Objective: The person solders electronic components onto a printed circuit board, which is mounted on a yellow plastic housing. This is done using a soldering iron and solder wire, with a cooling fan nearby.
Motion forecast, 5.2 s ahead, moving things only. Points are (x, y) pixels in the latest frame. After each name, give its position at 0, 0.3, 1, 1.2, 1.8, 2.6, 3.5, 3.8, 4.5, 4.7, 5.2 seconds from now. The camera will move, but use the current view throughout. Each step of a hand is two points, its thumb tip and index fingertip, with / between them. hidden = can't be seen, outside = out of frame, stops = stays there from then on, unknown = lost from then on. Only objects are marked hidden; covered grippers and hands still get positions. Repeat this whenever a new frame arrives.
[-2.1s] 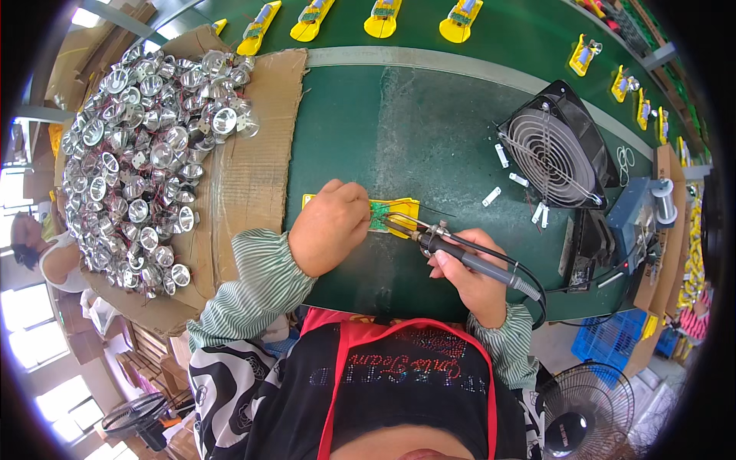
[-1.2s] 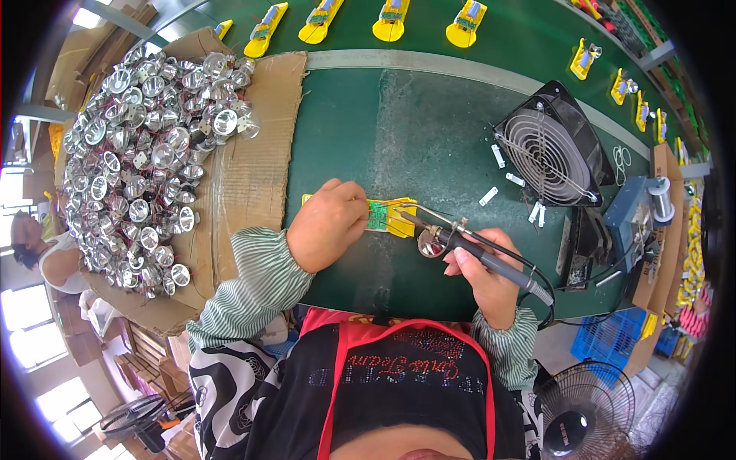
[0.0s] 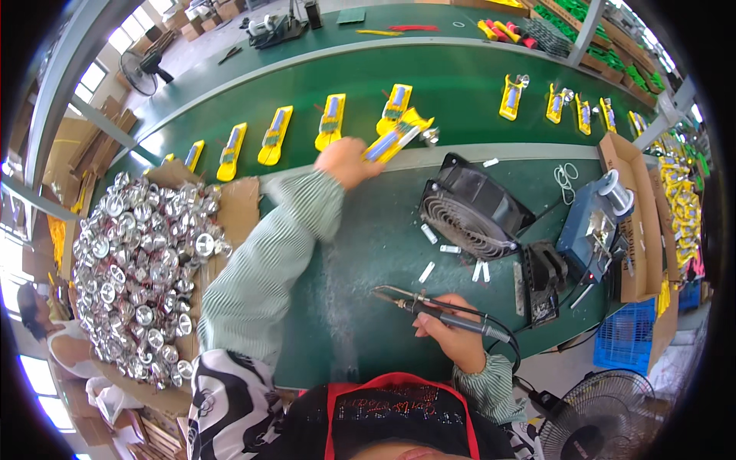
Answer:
grey soldering iron with solder feed tube: (449, 319) (459, 304) (461, 316) (454, 320) (429, 329) (406, 333) (392, 324) (404, 326) (396, 326) (393, 324) (390, 322)
yellow housing with circuit board: (393, 139) (460, 103) (471, 117) stops
yellow housing with circuit board: (394, 108) (394, 108) (371, 167) (343, 244) (329, 290) stops
silver reflector cup with wires: (430, 136) (489, 99) (502, 102) stops
silver reflector cup with wires: (184, 324) (184, 324) (184, 324) (184, 324) (184, 324) (289, 346) hidden hidden hidden hidden hidden
left hand: (381, 169)/(359, 160) (452, 115)/(436, 104) (361, 196)/(363, 156) (332, 288)/(331, 247) (193, 355)/(191, 334) (293, 320)/(289, 314) (310, 319)/(304, 320) stops
right hand: (422, 318)/(426, 308) (437, 306)/(441, 296) (431, 315)/(434, 306) (431, 323)/(434, 311) (410, 332)/(416, 320) (384, 336)/(387, 324) (365, 330)/(369, 319) (379, 329)/(382, 319) (369, 329)/(372, 318) (365, 328)/(367, 316) (363, 325)/(365, 315)

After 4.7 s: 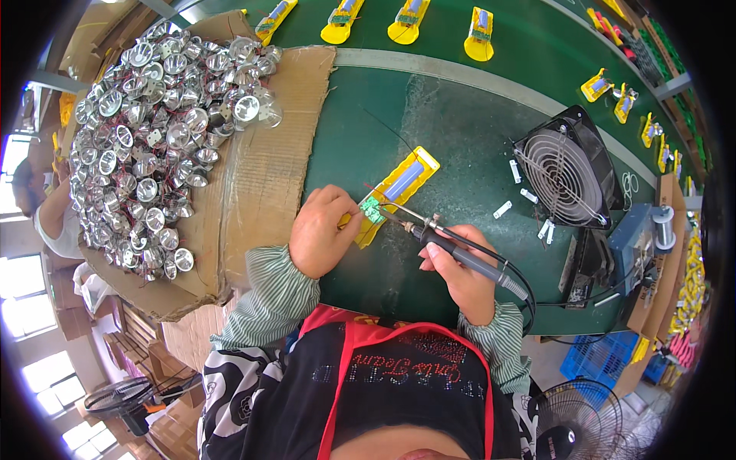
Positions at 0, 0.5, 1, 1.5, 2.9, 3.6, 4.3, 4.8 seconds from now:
grey soldering iron with solder feed tube: (462, 255) (458, 252) (478, 258) (497, 262) (526, 270) (505, 277) (478, 258) (464, 232)
yellow housing with circuit board: (393, 194) (393, 194) (393, 194) (398, 180) (582, 81) stops
yellow housing with circuit board: (480, 33) (480, 33) (480, 33) (480, 33) (412, 137) (379, 178) stops
silver reflector cup with wires: (183, 260) (183, 260) (183, 260) (183, 260) (183, 260) (179, 261) (326, 214) hidden
left hand: (357, 217)/(351, 213) (356, 219)/(351, 216) (356, 220)/(350, 217) (374, 233)/(364, 200) (396, 189)/(414, 164) (204, 251)/(204, 250) (343, 207)/(338, 205) (352, 214)/(348, 209)
right hand: (431, 250)/(435, 238) (428, 246)/(431, 236) (449, 251)/(454, 239) (475, 256)/(479, 247) (505, 258)/(512, 250) (482, 269)/(489, 256) (452, 255)/(457, 241) (429, 227)/(433, 217)

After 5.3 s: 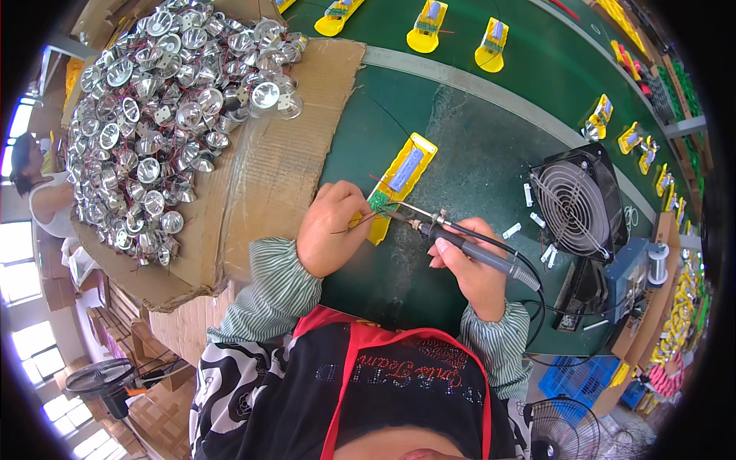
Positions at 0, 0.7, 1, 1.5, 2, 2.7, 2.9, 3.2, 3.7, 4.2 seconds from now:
grey soldering iron with solder feed tube: (471, 250) (464, 242) (399, 232) (395, 243) (402, 245) (470, 251) (467, 249) (465, 249) (484, 258) (508, 276)
yellow housing with circuit board: (399, 185) (399, 185) (399, 185) (395, 184) (397, 185) (397, 186) (397, 186) (397, 186) (397, 186) (410, 157)
left hand: (366, 220)/(364, 214) (366, 219)/(363, 214) (358, 225)/(359, 212) (345, 257)/(358, 244) (345, 222)/(343, 217) (364, 211)/(357, 208) (363, 210)/(357, 208) (363, 211)/(357, 208) (365, 211)/(356, 209) (390, 203)/(377, 179)
right hand: (439, 244)/(444, 234) (437, 244)/(446, 218) (381, 236)/(390, 206) (380, 242)/(379, 215) (386, 246)/(392, 215) (435, 245)/(442, 235) (431, 242)/(438, 232) (432, 241)/(436, 231) (454, 248)/(459, 236) (485, 268)/(490, 255)

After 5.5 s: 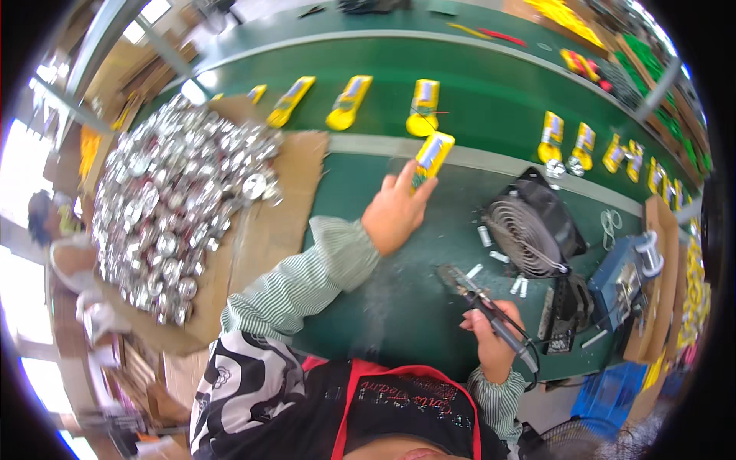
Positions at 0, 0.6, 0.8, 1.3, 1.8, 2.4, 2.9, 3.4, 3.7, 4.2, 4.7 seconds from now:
grey soldering iron with solder feed tube: (495, 321) (479, 325) (473, 326) (479, 326) (467, 323) (433, 302) (426, 296) (438, 296) (441, 303) (432, 300) (445, 300)
yellow housing with circuit board: (427, 164) (369, 252) stops
silver reflector cup with wires: hidden (186, 289) (187, 284) (187, 274) (228, 276) (325, 277) (323, 275) (321, 275) (320, 277) hidden hidden
silver reflector cup with wires: hidden (198, 265) (198, 265) (198, 265) (260, 281) (259, 297) stops
left hand: (418, 206)/(431, 179) (224, 290)/(223, 286) (200, 292)/(200, 289) (199, 283)/(198, 281) (259, 264)/(257, 260) (342, 275)/(338, 271) (342, 276)/(338, 273) (341, 276)/(337, 273) (342, 276)/(339, 273) (346, 280)/(342, 278) (346, 280)/(342, 278)

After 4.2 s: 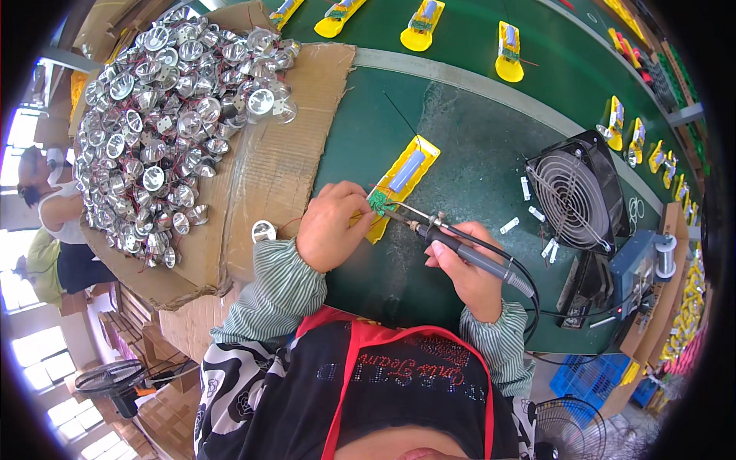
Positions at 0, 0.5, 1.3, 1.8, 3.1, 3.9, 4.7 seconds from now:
grey soldering iron with solder feed tube: (469, 253) (485, 255) (513, 281) (520, 272) (516, 301) (474, 297) (453, 274)
yellow housing with circuit board: (399, 186) (399, 186) (459, 134) (596, 100) (611, 118) stops
yellow housing with circuit board: (508, 51) (508, 51) (508, 51) (508, 51) (382, 205) stops
silver reflector cup with wires: hidden hidden hidden (587, 115) (615, 151) stops
left hand: (368, 217)/(363, 214) (368, 217)/(363, 214) (431, 172)/(419, 148) (571, 91)/(567, 82) (359, 269)/(369, 242) (315, 232)/(311, 227) (354, 241)/(349, 239)
right hand: (436, 247)/(441, 237) (456, 248)/(460, 238) (484, 266)/(488, 252) (504, 257)/(504, 248) (496, 286)/(504, 273) (448, 291)/(454, 276) (422, 272)/(426, 258)

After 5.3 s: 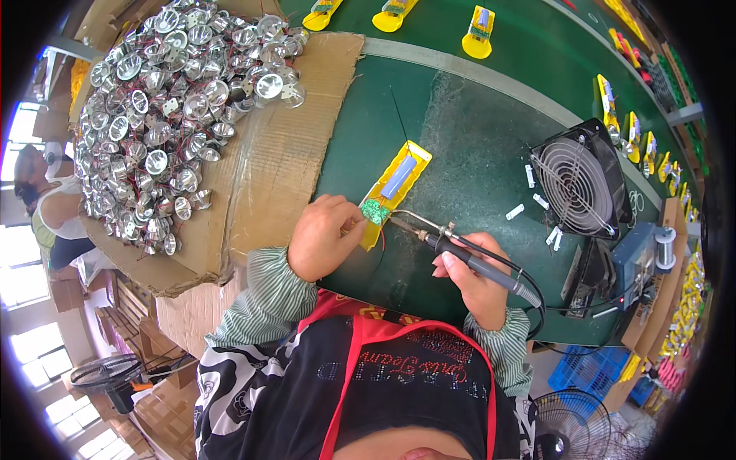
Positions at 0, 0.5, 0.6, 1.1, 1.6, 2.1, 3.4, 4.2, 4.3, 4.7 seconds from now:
grey soldering iron with solder feed tube: (477, 264) (483, 268) (484, 268) (472, 264) (458, 252) (471, 257) (533, 265) (530, 271) (526, 271) (519, 271)
yellow housing with circuit board: (480, 32) (480, 32) (480, 32) (480, 32) (480, 32) (480, 32) (480, 32) (417, 155) (405, 170) (399, 174)
silver reflector cup with wires: hidden (317, 236) (331, 235) (340, 222) hidden hidden (584, 111) stops
left hand: (361, 226)/(354, 223) (337, 236)/(336, 228) (326, 237)/(327, 227) (354, 219)/(350, 214) (357, 223)/(353, 218) (356, 223)/(352, 218) (554, 83)/(559, 65) (400, 212)/(407, 194) (386, 226)/(393, 206) (213, 221)/(207, 223)
right hand: (446, 257)/(451, 245) (453, 260)/(456, 248) (453, 259)/(456, 248) (440, 256)/(445, 243) (428, 248)/(431, 236) (440, 252)/(444, 238) (516, 245)/(520, 240) (513, 256)/(519, 247) (506, 257)/(514, 246) (496, 259)/(505, 247)

